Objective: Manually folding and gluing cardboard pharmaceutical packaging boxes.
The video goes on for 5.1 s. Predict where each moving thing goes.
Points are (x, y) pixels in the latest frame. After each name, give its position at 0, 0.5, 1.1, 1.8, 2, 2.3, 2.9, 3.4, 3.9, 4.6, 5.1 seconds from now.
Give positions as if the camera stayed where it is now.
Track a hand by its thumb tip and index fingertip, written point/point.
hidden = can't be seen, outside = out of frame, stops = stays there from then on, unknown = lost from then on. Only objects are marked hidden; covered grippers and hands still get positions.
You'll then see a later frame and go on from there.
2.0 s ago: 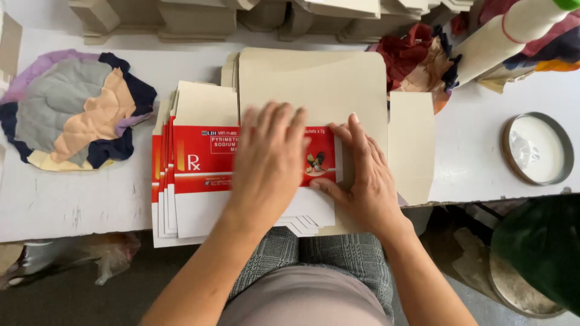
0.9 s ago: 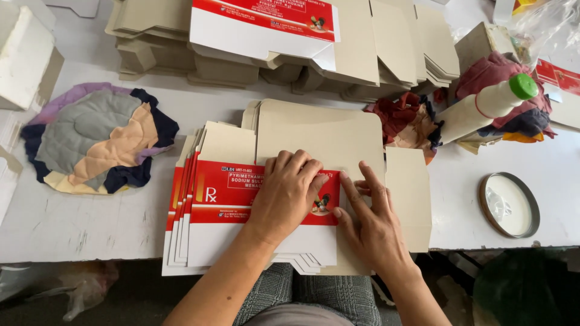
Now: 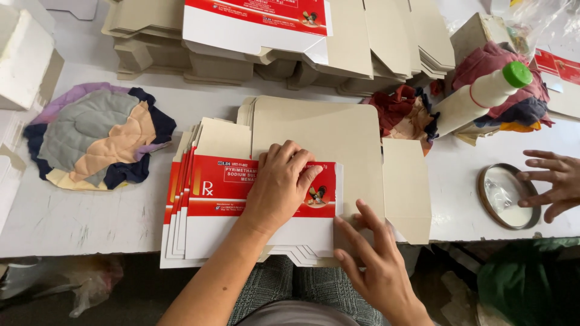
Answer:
quilted patchwork cloth pad: (100, 136) (100, 136) (100, 136) (100, 136) (100, 136) (100, 136) (79, 159) (274, 194) (273, 214) (133, 142) (103, 148)
left hand: (320, 170)/(310, 163) (313, 169)/(308, 165) (318, 174)/(311, 161) (320, 175)/(308, 162) (320, 175)/(307, 163) (319, 171)/(306, 161) (127, 141)/(122, 127) (330, 197)/(332, 173) (332, 219)/(331, 206) (187, 171)/(194, 117) (343, 226)/(334, 173)
right hand: (336, 250)/(341, 218) (398, 220)/(408, 173) (333, 202)/(358, 158) (314, 228)/(347, 163) (314, 228)/(349, 163) (317, 225)/(350, 162) (356, 204)/(361, 166) (358, 203)/(367, 163) (354, 200)/(362, 163) (354, 202)/(355, 169) (347, 157)/(364, 110)

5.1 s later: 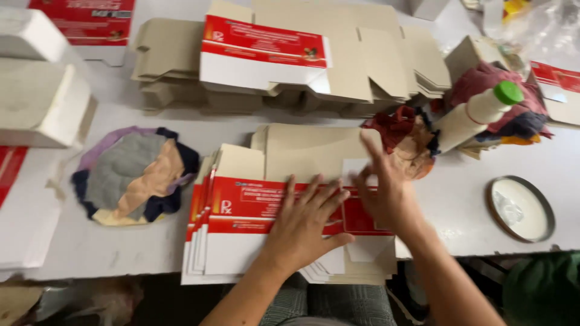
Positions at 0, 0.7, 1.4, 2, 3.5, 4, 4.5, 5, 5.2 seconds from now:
red and white carton blank: (313, 47) (302, 205) (302, 204) (292, 205) (303, 204) stops
left hand: (354, 243)/(343, 193) (318, 218)/(308, 179) (269, 195)/(264, 179) (327, 202)/(325, 179) (337, 201)/(326, 183) (336, 200)/(326, 181) (336, 200)/(325, 184) (335, 198)/(326, 183) (331, 197)/(326, 182)
right hand: (354, 178)/(366, 135) (359, 271)/(349, 217) (333, 245)/(358, 188) (325, 250)/(348, 193) (361, 224)/(354, 200) (358, 210)/(346, 190) (368, 257)/(350, 235) (380, 263)/(365, 242) (433, 225)/(462, 197)

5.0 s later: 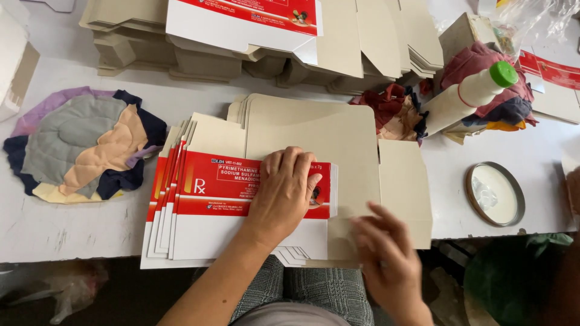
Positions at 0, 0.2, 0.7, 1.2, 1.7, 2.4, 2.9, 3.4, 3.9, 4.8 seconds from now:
red and white carton blank: (297, 23) (297, 23) (297, 23) (297, 23) (297, 23) (297, 23) (297, 23) (297, 23) (297, 23) (284, 185)
left hand: (319, 176)/(310, 159) (315, 175)/(310, 158) (312, 176)/(310, 163) (325, 186)/(309, 158) (324, 181)/(307, 159) (281, 196)/(246, 155) (281, 190)/(241, 149) (341, 222)/(331, 175) (339, 223)/(330, 160) (247, 170)/(239, 134)
right hand: (361, 245)/(348, 225) (419, 208)/(453, 182) (338, 197)/(351, 158) (310, 228)/(348, 156) (308, 231)/(342, 161) (307, 230)/(347, 159) (307, 231)/(346, 160) (346, 203)/(345, 166) (342, 181)/(361, 126) (324, 214)/(339, 170)

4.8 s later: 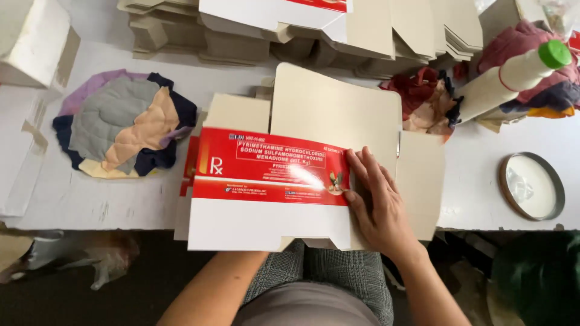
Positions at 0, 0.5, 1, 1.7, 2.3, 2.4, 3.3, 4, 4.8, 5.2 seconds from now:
left hand: (273, 146)/(265, 110) (276, 160)/(264, 138) (306, 158)/(310, 137) (340, 166)/(323, 142) (337, 167)/(322, 144) (338, 166)/(322, 144) (338, 165)/(320, 146) (327, 158)/(322, 151) stops
right hand: (348, 194)/(365, 149) (332, 202)/(368, 146) (323, 217)/(368, 148) (346, 194)/(357, 157) (339, 216)/(352, 176) (338, 228)/(349, 188) (336, 241)/(353, 201) (379, 192)/(401, 153) (322, 220)/(364, 146) (321, 224)/(363, 145)

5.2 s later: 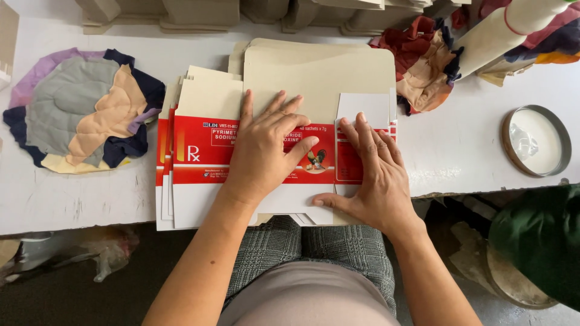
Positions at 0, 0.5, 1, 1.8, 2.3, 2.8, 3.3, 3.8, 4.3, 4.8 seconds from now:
quilted patchwork cloth pad: (83, 110) (83, 110) (83, 110) (83, 110) (49, 107) (275, 155) (270, 194) (49, 126) stops
red and white carton blank: (285, 140) (284, 140) (284, 139) (287, 147) (297, 142) (293, 146) (289, 147) (300, 153) (270, 203) (243, 222)
stack of folded red and white cartons: (165, 161) (165, 161) (165, 161) (165, 161) (165, 161) (165, 161) (165, 161) (289, 154) (267, 195) (241, 175)
left hand: (316, 141)/(307, 127) (317, 142)/(307, 127) (317, 142)/(308, 126) (309, 151)/(296, 104) (109, 101)/(105, 84) (324, 169)/(329, 136) (313, 226)/(322, 210) (205, 145)/(153, 87) (156, 238)/(125, 198) (119, 301)/(117, 252)
right hand: (312, 208)/(353, 119) (311, 210)/(356, 119) (312, 212)/(358, 118) (350, 166)/(367, 118) (356, 167)/(377, 119) (354, 172)/(375, 124) (352, 170)/(366, 127) (369, 168)/(434, 118) (357, 182)/(395, 127) (340, 190)/(379, 118)

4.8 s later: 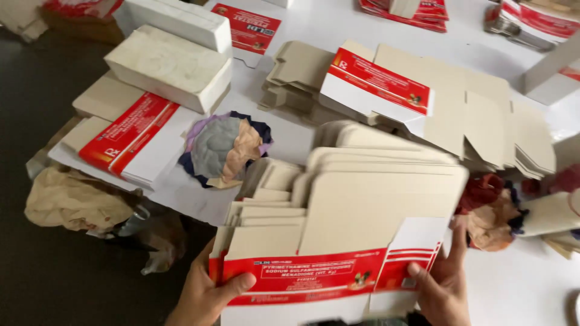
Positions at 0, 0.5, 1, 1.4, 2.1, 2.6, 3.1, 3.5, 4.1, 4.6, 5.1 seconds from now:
red and white carton blank: (331, 258) (388, 265) (396, 239) (388, 231) (381, 254) (390, 239) (389, 217) (356, 217) (347, 209) stops
stack of folded red and white cartons: (335, 226) (396, 225) (404, 216) (400, 213) (395, 233) (397, 223) (395, 210) (356, 217) (347, 209) stops
left hand: (245, 271)/(243, 243) (291, 245)/(266, 154) (281, 228)/(288, 179) (272, 202)/(286, 190) (298, 235)/(291, 180) (295, 223)/(277, 165) (309, 214)/(297, 184) (302, 194)/(282, 194) (323, 197)/(321, 186) (328, 208)/(323, 187) (328, 211)/(323, 187)
right hand: (411, 266)/(453, 222) (455, 296)/(456, 289) (453, 271)/(459, 258) (485, 273)/(482, 235) (433, 280)/(434, 270) (437, 271)/(438, 265) (439, 259)/(440, 255) (411, 232)/(459, 210) (396, 227)/(421, 192) (367, 250)/(420, 192) (366, 250)/(415, 191)

